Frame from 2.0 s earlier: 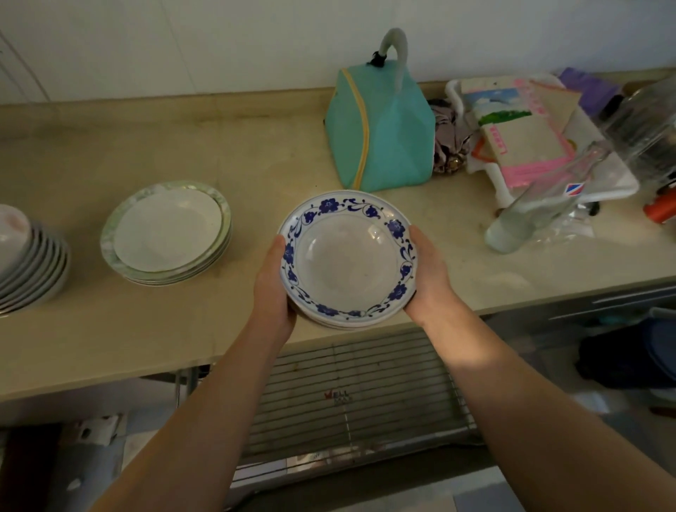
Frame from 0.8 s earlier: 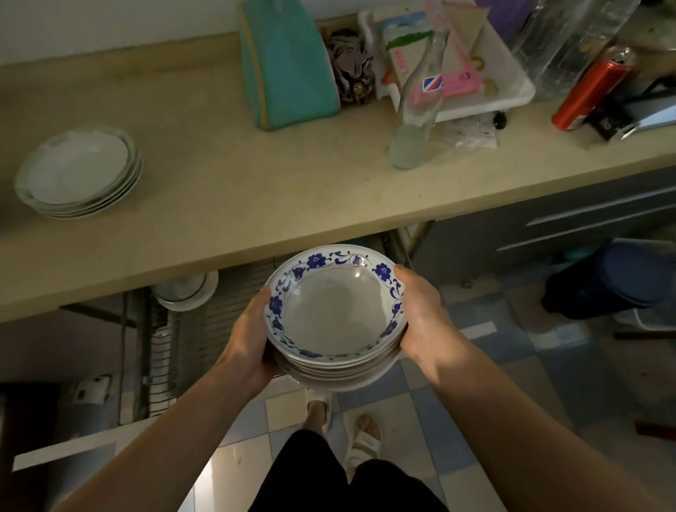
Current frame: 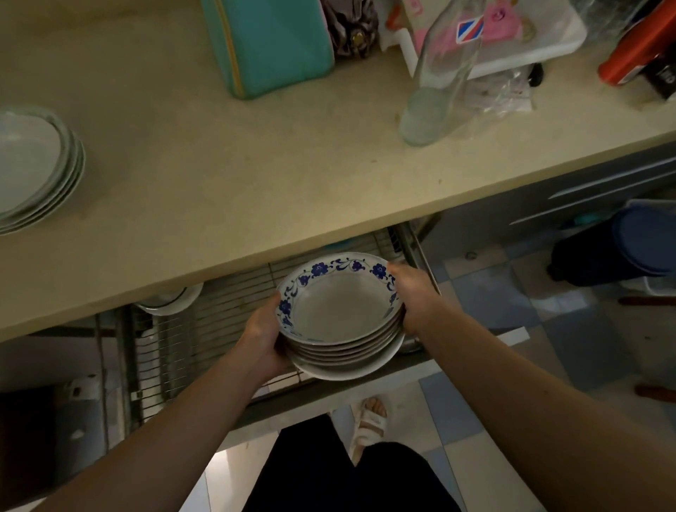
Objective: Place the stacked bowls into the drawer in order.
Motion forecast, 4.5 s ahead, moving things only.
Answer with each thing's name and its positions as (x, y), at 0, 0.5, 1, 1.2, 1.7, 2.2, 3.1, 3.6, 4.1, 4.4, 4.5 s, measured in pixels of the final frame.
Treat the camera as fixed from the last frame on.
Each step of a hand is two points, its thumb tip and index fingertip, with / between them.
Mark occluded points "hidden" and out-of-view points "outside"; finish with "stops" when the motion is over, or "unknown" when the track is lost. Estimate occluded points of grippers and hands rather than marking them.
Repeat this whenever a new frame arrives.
stack of blue floral plates: (339, 309) (361, 295) (360, 289) (364, 289) (369, 287) (369, 291) stops
teal plastic plate: hidden (338, 238) (338, 238) (338, 238) (338, 238) (330, 228) (265, 282) (236, 268) stops
left hand: (289, 295)/(313, 302) (312, 276)/(326, 281) (317, 273)/(332, 280) (322, 272)/(338, 279) (312, 249)/(313, 253) (313, 242)/(308, 236) (249, 312)/(246, 307) (235, 298)/(231, 296) (330, 276)/(319, 284) (334, 270)/(347, 289) (325, 268)/(348, 286)
right hand: (386, 274)/(371, 280) (403, 272)/(396, 277) (403, 263)/(389, 271) (406, 268)/(398, 275) (412, 263)/(400, 269) (409, 271)/(409, 275) (401, 265)/(398, 276) (403, 262)/(398, 277) (404, 265)/(393, 275) (399, 267)/(387, 278) (399, 269)/(385, 280)

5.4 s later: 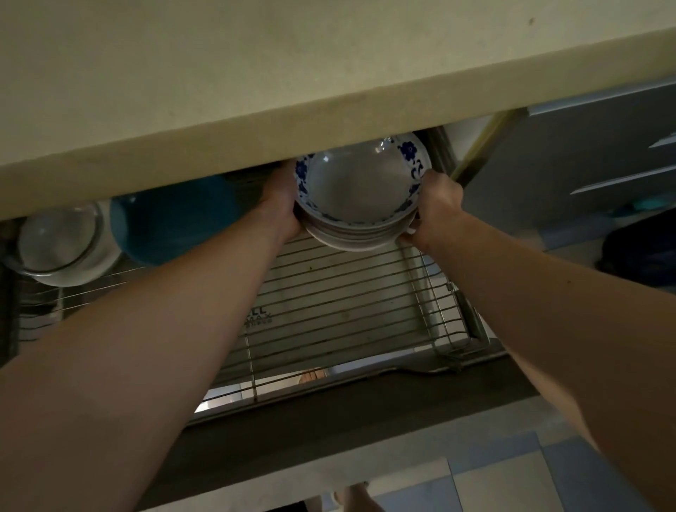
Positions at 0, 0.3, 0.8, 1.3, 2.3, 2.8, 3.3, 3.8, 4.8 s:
left hand: (319, 150)/(329, 164) (301, 178)/(321, 194) (317, 196)/(316, 197) (316, 175)/(315, 180) outside unknown
right hand: (421, 186)/(402, 186) (416, 183)/(395, 185) (418, 183)/(392, 204) (410, 179)/(389, 193) (153, 230)/(138, 237) unknown

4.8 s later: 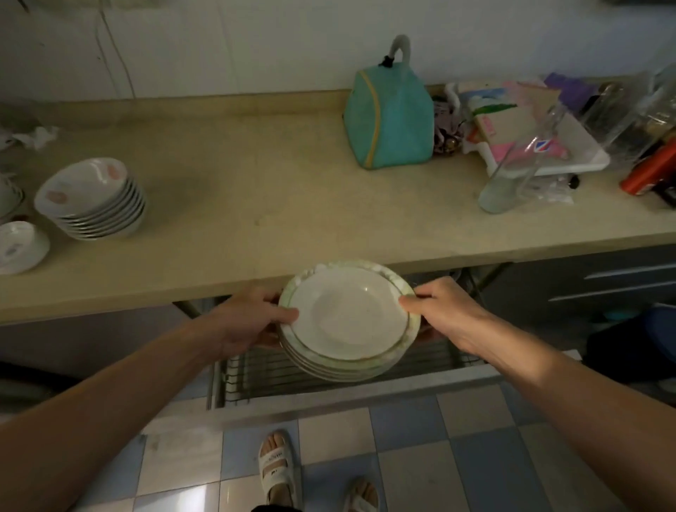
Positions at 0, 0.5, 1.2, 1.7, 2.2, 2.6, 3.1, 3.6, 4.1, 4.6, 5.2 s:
stack of green-rimmed plates: (349, 323) (381, 335) (411, 326) (429, 329) (441, 326) (443, 322) (412, 323) stops
small plain white plate: (348, 312) (376, 325) (407, 331) (423, 337) (434, 335) (434, 333) (422, 330) (328, 336) (304, 334) (314, 344) (352, 341)
clear glass bowl: (265, 298) (265, 298) (265, 298) (265, 298) (265, 298) (265, 298) (265, 298) (265, 298) (261, 291) (260, 293) (316, 290)
left hand: (299, 316)/(302, 311) (334, 336)/(333, 341) (379, 329)/(374, 318) (399, 332)/(390, 319) (410, 329)/(399, 316) (411, 327)/(405, 315) (394, 315)/(392, 313) (293, 323)/(292, 323) (254, 297)/(251, 304) (251, 304)/(243, 299) (306, 299)/(305, 300)
right hand: (396, 300)/(394, 312) (418, 322)/(420, 325) (439, 334)/(436, 330) (453, 339)/(450, 336) (466, 331)/(466, 326) (465, 328)/(459, 324) (445, 315)/(443, 314) (351, 316)/(348, 318) (328, 324)/(328, 323) (338, 330)/(336, 329) (377, 331)/(376, 331)

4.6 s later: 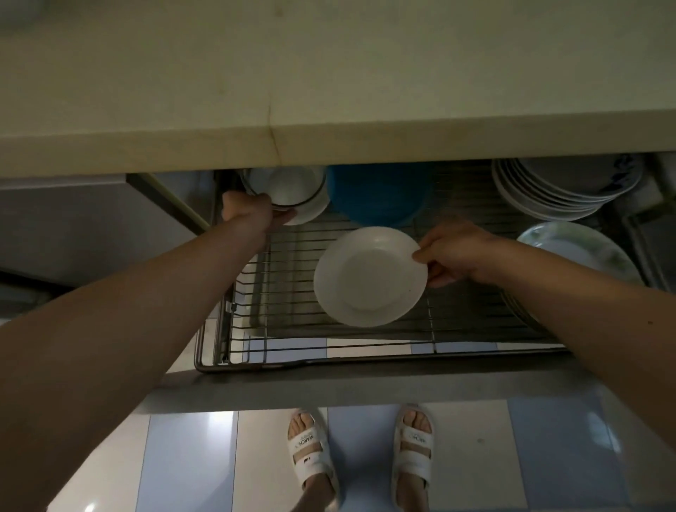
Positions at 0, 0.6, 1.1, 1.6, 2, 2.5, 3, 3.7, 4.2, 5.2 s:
small plain white plate: (371, 277) (434, 277) (429, 279) (415, 271) (341, 203) (294, 186) (289, 186) (290, 197) (291, 205) (291, 205)
teal plastic plate: (379, 192) (379, 192) (383, 196) (406, 193) (402, 195) (396, 198) stops
clear glass bowl: (284, 186) (375, 188) (404, 190) stops
left hand: (270, 205)/(258, 196) (357, 204)/(354, 206) (368, 198)/(351, 210) (369, 198)/(350, 214) (269, 260)/(262, 278) (201, 299)/(180, 271) (196, 296)/(175, 263) (25, 239)/(32, 229) outside outside
right hand: (412, 258)/(410, 255) (481, 264)/(478, 265) (474, 265)/(472, 265) (460, 260)/(458, 260) (373, 209)/(383, 208) (321, 207)/(323, 200) (308, 209)/(315, 213) (126, 199)/(163, 197) outside outside

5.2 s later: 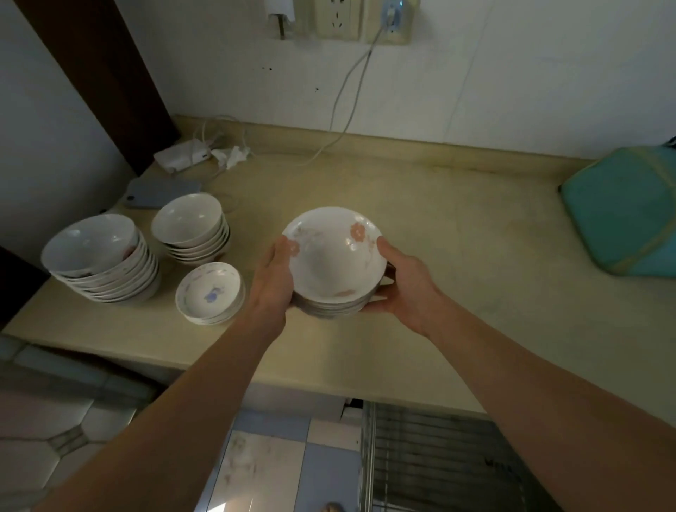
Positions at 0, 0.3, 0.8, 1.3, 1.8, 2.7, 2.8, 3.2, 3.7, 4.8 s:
stack of orange-flowered bowls: (334, 260) (417, 301) outside outside (566, 491) (548, 461) (551, 458) (567, 449) (572, 447) (568, 455)
left hand: (289, 237)/(298, 236) (370, 276)/(383, 276) outside/(637, 509) outside/(579, 510) (550, 485)/(525, 469) (533, 465)/(518, 448) (534, 461)/(523, 447) (549, 448)/(534, 435) (552, 444)/(538, 433) (541, 477)/(535, 471)
right hand: (373, 242)/(358, 257) (479, 283)/(455, 299) outside outside (621, 489)/(606, 490) (581, 447)/(583, 466) (585, 447)/(588, 467) (602, 440)/(602, 452) (608, 437)/(612, 452) (626, 483)/(605, 473)

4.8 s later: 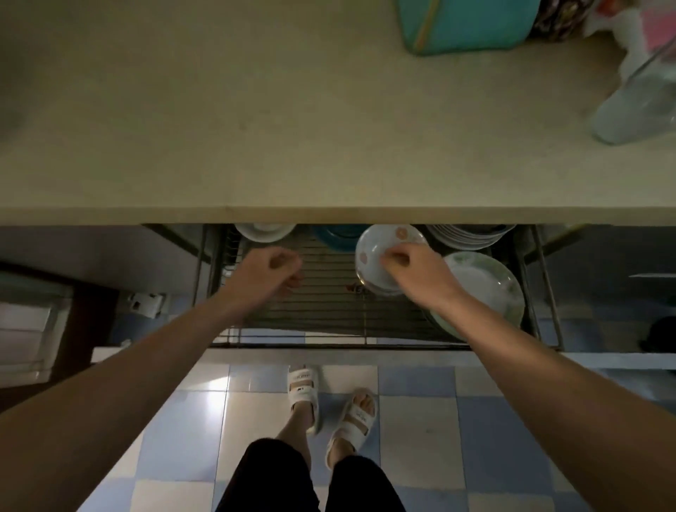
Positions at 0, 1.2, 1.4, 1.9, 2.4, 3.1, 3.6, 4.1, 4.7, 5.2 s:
stack of small white saucers with blue motif: hidden outside outside outside outside (175, 284) (257, 303) (256, 328) (252, 345) (238, 288)
left hand: (300, 262)/(303, 260) outside outside outside outside (168, 290)/(189, 282) (249, 319)/(264, 301) (246, 338)/(262, 321) (242, 358)/(258, 341) (238, 313)/(240, 299)
right hand: (381, 254)/(378, 255) outside outside outside (20, 133)/outside (238, 292)/(231, 300) (302, 305)/(294, 306) (300, 328)/(290, 327) (296, 352)/(285, 351) (270, 288)/(271, 288)

